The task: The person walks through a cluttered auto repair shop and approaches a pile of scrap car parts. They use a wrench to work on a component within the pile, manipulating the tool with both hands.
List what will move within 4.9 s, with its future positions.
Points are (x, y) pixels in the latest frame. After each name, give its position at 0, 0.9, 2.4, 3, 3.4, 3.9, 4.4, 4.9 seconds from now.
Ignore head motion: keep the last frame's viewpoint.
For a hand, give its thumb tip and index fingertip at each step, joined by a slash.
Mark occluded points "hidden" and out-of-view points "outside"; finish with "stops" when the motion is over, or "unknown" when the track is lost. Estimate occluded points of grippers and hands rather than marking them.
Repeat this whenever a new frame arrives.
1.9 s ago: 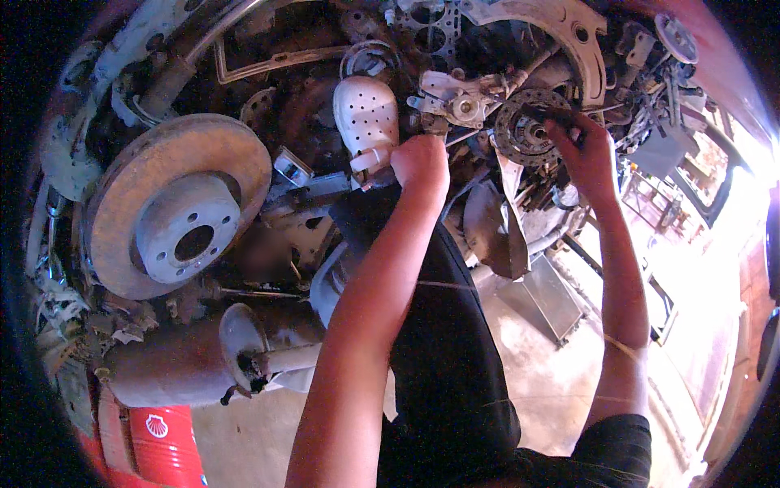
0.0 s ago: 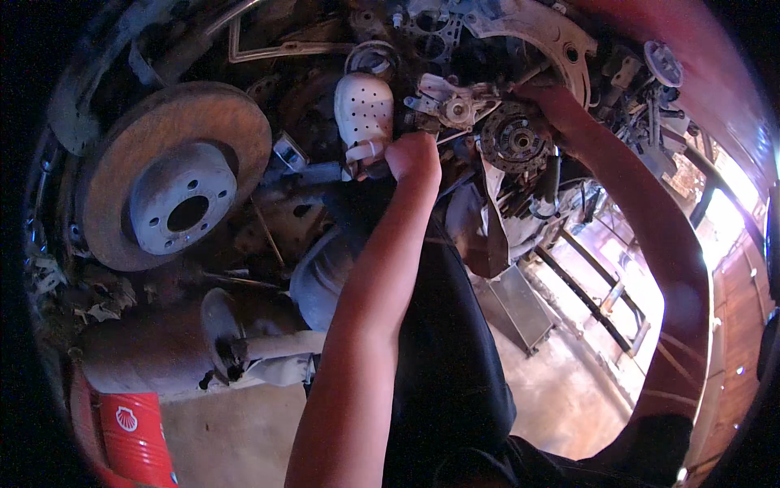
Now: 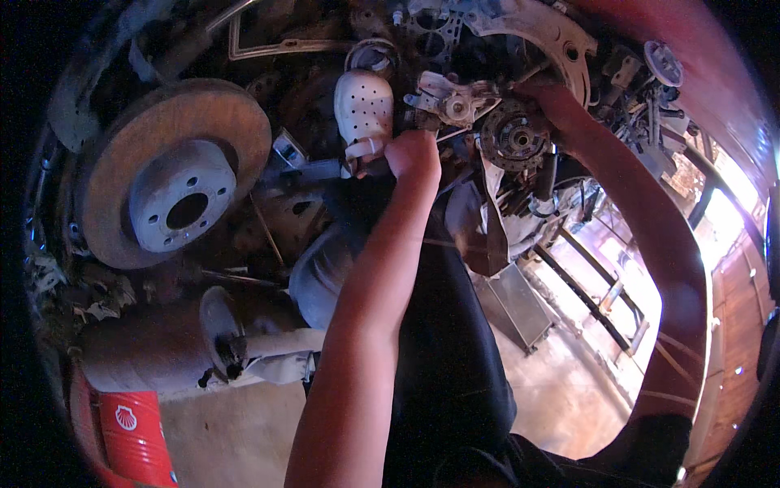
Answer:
long screwdriver with worn brown handle: (444, 139) (453, 149) (449, 143) (452, 147) (453, 143) (418, 135) (444, 128) (447, 145)
dark-handled screwdriver: (518, 93) (508, 98) (508, 104) (518, 109) (509, 100) (462, 96) (523, 124) (529, 128)
cast metal bracket assembly: (451, 101) (451, 101) (451, 101) (451, 101) (451, 101) (426, 113) (444, 103) (444, 103)
left hand: (421, 146)/(423, 151) (429, 143)/(427, 141) (428, 143)/(427, 144) (431, 145)/(425, 146) (431, 142)/(429, 143) (419, 143)/(395, 144) (443, 145)/(427, 143) (425, 152)/(427, 156)
right hand: (517, 85)/(512, 89) (500, 103)/(505, 98) (502, 119)/(505, 115) (526, 124)/(525, 112) (511, 112)/(519, 106) (473, 115)/(468, 94) (530, 139)/(535, 133) (532, 140)/(539, 141)

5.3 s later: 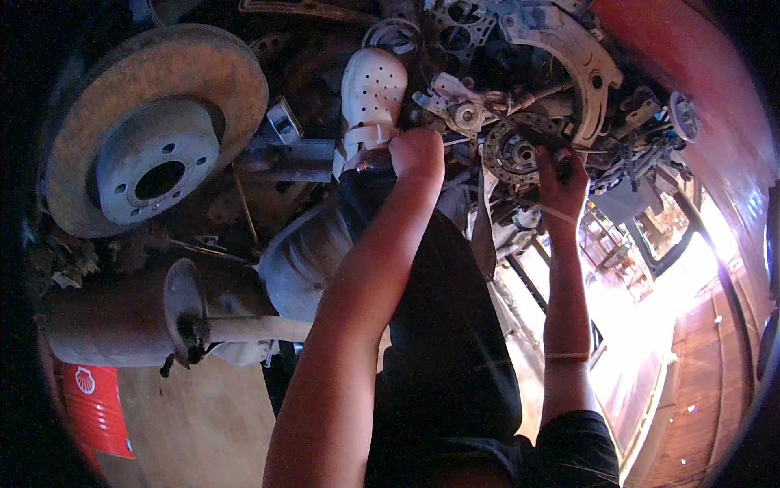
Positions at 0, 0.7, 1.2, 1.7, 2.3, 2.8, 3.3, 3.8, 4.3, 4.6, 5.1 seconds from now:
long screwdriver with worn brown handle: (448, 144) (450, 142) (449, 143) (454, 151) (534, 131) (527, 146) (518, 167) (398, 137) (424, 113) (566, 145) (519, 152)
dark-handled screwdriver: (544, 144) (538, 150) (527, 155) (540, 131) hidden hidden hidden (461, 187) (414, 109) (437, 35) (496, 60)
left hand: (425, 146)/(426, 149) (429, 145)/(430, 149) (428, 145)/(429, 149) (432, 149)/(430, 154) (574, 156)/(546, 139) (561, 159)/(540, 144) (526, 160)/(503, 146) (413, 89)/(440, 107) (442, 85)/(452, 99) (467, 36)/(455, 58) (482, 76)/(474, 75)
right hand: (542, 151)/(545, 155) (534, 154)/(541, 150) (538, 136)/(530, 138) (530, 132)/(531, 133) (518, 179)/(521, 164) (509, 188)/(512, 176) (500, 202)/(496, 204) (461, 203)/(470, 193) (432, 194)/(459, 174) (551, 198)/(536, 189) (522, 201)/(535, 186)

